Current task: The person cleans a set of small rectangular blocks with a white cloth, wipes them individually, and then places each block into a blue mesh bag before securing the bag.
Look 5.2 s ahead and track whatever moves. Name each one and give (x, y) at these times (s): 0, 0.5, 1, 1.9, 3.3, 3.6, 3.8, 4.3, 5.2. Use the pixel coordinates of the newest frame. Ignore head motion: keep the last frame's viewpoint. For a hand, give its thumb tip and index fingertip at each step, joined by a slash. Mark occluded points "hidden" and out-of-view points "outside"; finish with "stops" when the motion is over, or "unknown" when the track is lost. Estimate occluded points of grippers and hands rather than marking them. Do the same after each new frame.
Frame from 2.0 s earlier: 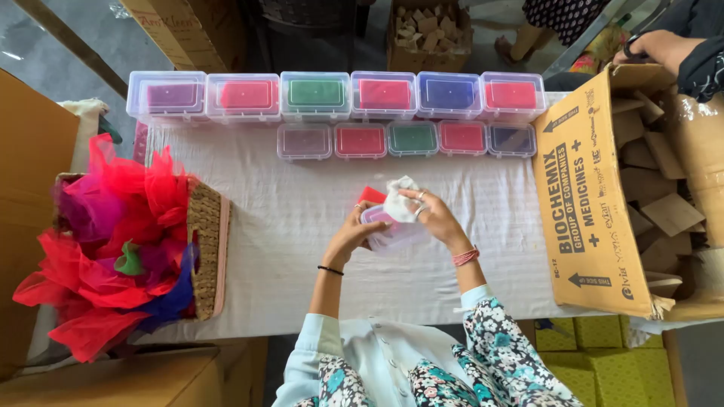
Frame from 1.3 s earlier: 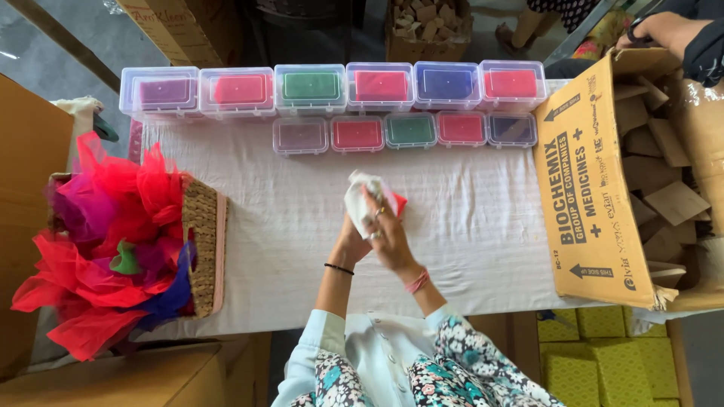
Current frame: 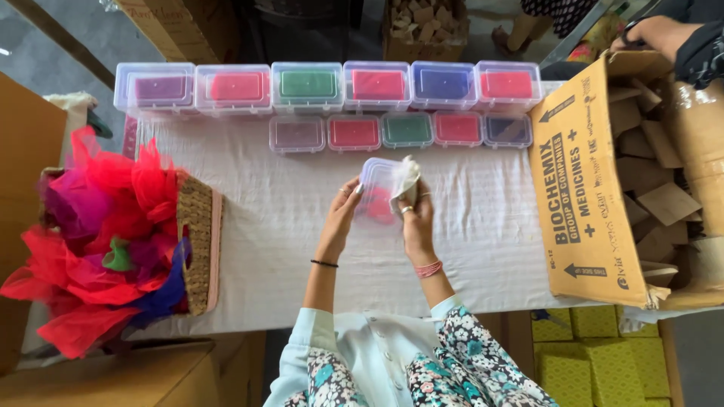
small clear plastic box with hinged lid: (381, 190) (355, 193) (364, 195) (358, 198) (398, 225) (394, 215) (398, 230) (386, 215) (397, 209)
white cloth: (405, 184) (374, 207) (361, 209) (382, 210) (404, 177) (408, 180) (403, 174) (408, 191) (399, 207)
left hand: (359, 190)/(365, 177) (336, 190)/(338, 175) (343, 189)/(367, 185) (328, 185)/(350, 173) (386, 255)/(390, 184) (380, 256)/(383, 183) (382, 259)/(389, 185) (368, 253)/(372, 179) (388, 242)/(385, 177)
right hand: (401, 193)/(405, 172) (378, 219)/(375, 201) (368, 225)/(370, 191) (391, 215)/(386, 203) (406, 199)/(403, 171) (416, 198)/(402, 173) (413, 190)/(409, 160) (421, 207)/(405, 194) (402, 212)/(395, 198)

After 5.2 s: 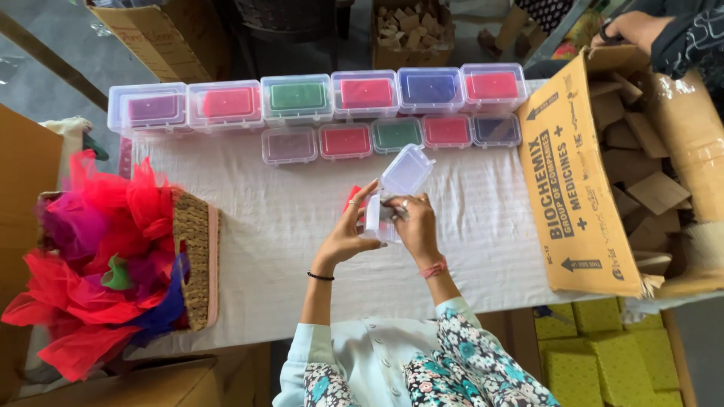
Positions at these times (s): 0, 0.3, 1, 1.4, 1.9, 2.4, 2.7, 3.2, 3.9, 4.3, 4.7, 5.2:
small clear plastic box with hinged lid: (385, 213) (381, 202) (307, 197) (326, 250) (316, 240) (316, 240) (316, 240) (316, 240) (361, 233) (363, 236) stops
white cloth: (391, 211) (396, 219) (449, 211) stops
red mesh-wrapped block: (354, 200) (354, 200) (354, 200) (354, 200) (371, 190) (382, 188) (375, 197) (331, 245) (353, 234) (354, 235) (363, 235) (370, 233)
left hand: (381, 247)/(375, 182) (386, 236)/(369, 173) (322, 219)/(271, 190) (331, 282)/(290, 247) (363, 210)/(350, 192) (365, 213)/(362, 200) (364, 222)/(363, 206) (330, 243)/(332, 227) (346, 247)/(334, 232) (347, 244)/(339, 241) stops
right hand: (395, 216)/(386, 203) (392, 224)/(386, 214) (435, 224)/(443, 211) (396, 236)/(401, 225) (387, 218)/(398, 207) (397, 213)/(394, 207) (399, 214)/(393, 207) (366, 237)/(359, 223) (372, 231)/(381, 214) (374, 234)/(389, 218) (375, 238)/(391, 225) (383, 240)/(389, 226)

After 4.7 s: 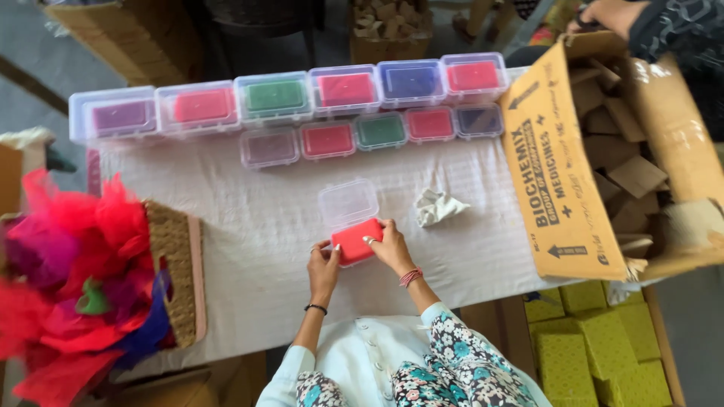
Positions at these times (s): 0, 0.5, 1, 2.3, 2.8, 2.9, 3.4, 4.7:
small clear plastic box with hinged lid: (355, 237) (356, 238) (358, 239) (367, 245) (371, 248) (372, 247) (378, 241) (208, 167)
red mesh-wrapped block: (356, 241) (357, 241) (358, 242) (366, 245) (369, 249) (370, 247) (377, 242) (208, 168)
left hand: (337, 246)/(329, 242) (337, 246)/(328, 243) (339, 247)/(328, 242) (349, 258)/(338, 235) (348, 262)/(338, 239) (348, 263)/(337, 241) (398, 273)/(382, 237) (269, 186)/(228, 175)
right hand: (366, 237)/(381, 222) (374, 238)/(379, 223) (377, 242)/(394, 219) (374, 267)/(384, 231) (383, 269)/(384, 239) (384, 268)/(382, 237) (435, 245)/(454, 219) (435, 241)/(444, 223)

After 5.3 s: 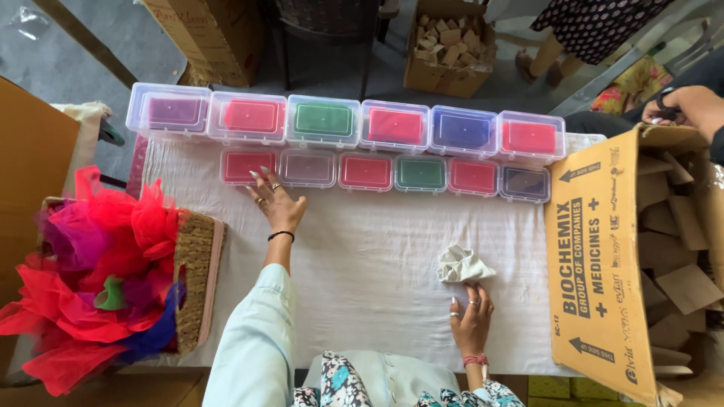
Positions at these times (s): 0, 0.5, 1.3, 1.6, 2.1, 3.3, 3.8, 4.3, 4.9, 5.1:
white cloth: (463, 266) (463, 266) (463, 266) (463, 266) (463, 266) (463, 266) (459, 274) (404, 270) (375, 267) (363, 284)
plain brown rectangular block: (684, 292) (684, 292) (683, 269) (704, 276) (660, 260) (390, 286) (391, 272) (380, 277) (358, 285) (358, 264)
left hand: (302, 197)/(261, 165) (350, 292)/(327, 270) (350, 292)/(340, 271) (351, 294)/(341, 272) (352, 297)/(341, 275) (352, 301)/(341, 280) (403, 280)/(377, 255) (369, 265)/(387, 256) (341, 262)/(370, 254) (332, 260)/(362, 257)
right hand: (455, 301)/(469, 285) (455, 303)/(469, 288) (678, 272)/outside (696, 278)/outside (627, 284)/(637, 272) (425, 280)/(429, 269) (459, 280)/(456, 263) (395, 297)/(386, 271) (370, 299)/(359, 268) (359, 311)/(346, 281)

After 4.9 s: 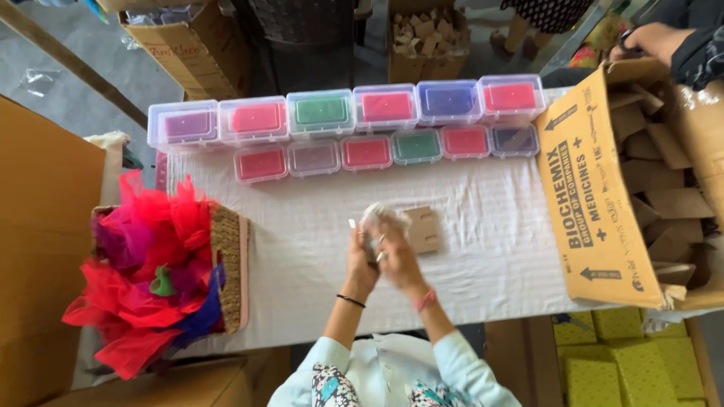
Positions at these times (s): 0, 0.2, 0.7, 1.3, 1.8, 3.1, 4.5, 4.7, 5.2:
white cloth: (382, 220) (373, 239) (386, 234) (415, 198) (432, 221) (431, 223) (397, 229) (407, 211) (404, 208)
plain brown rectangular block: (370, 243) (367, 228) (376, 219) (401, 226) (416, 223) (409, 227) (382, 209) (387, 214) (387, 216)
left hand: (352, 224)/(376, 216) (344, 228)/(370, 222) (350, 215)/(373, 202) (379, 203)/(403, 195) (418, 203)/(403, 172) (462, 369)/(430, 304) (372, 213)/(396, 206) (375, 216)/(392, 209) (376, 214)/(398, 206)
right hand: (383, 249)/(368, 223) (375, 263)/(359, 238) (381, 252)/(370, 224) (410, 218)/(403, 192) (427, 225)/(424, 213) (425, 227)/(423, 218) (401, 244)/(388, 227) (409, 223)/(401, 204) (399, 229)/(393, 205)

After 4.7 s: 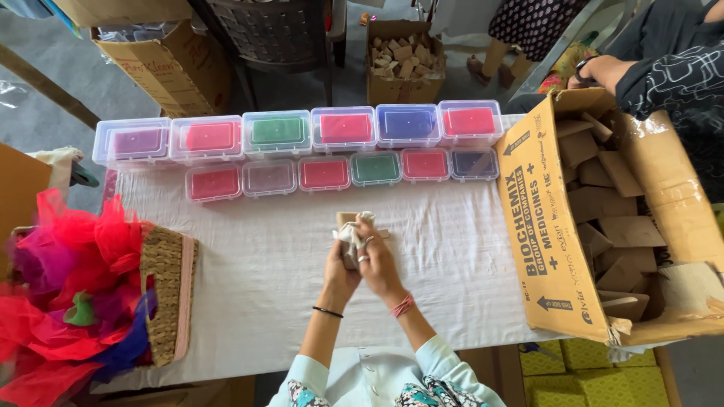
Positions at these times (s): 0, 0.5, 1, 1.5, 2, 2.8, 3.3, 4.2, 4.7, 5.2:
white cloth: (355, 234) (352, 231) (342, 247) (352, 236) (354, 235) (347, 243) (354, 233) (351, 231) (346, 247) (340, 250)
plain brown rectangular block: (347, 235) (345, 237) (336, 232) (342, 236) (341, 237) (341, 237) (344, 253) (349, 249) (343, 229) (341, 224)
left hand: (335, 236)/(353, 230) (334, 235)/(358, 227) (316, 233)/(345, 227) (336, 238)/(351, 232) (341, 236)/(353, 220) (330, 234)/(354, 225) (326, 238)/(347, 228) (331, 235)/(348, 226) (332, 232)/(353, 224) (323, 227)/(350, 218)
right hand: (363, 246)/(355, 226) (353, 252)/(346, 226) (352, 267)/(339, 236) (357, 258)/(349, 231) (363, 253)/(355, 226) (356, 261)/(344, 235) (356, 254)/(350, 228) (357, 247)/(350, 235) (353, 265)/(347, 237) (353, 263)/(339, 231)

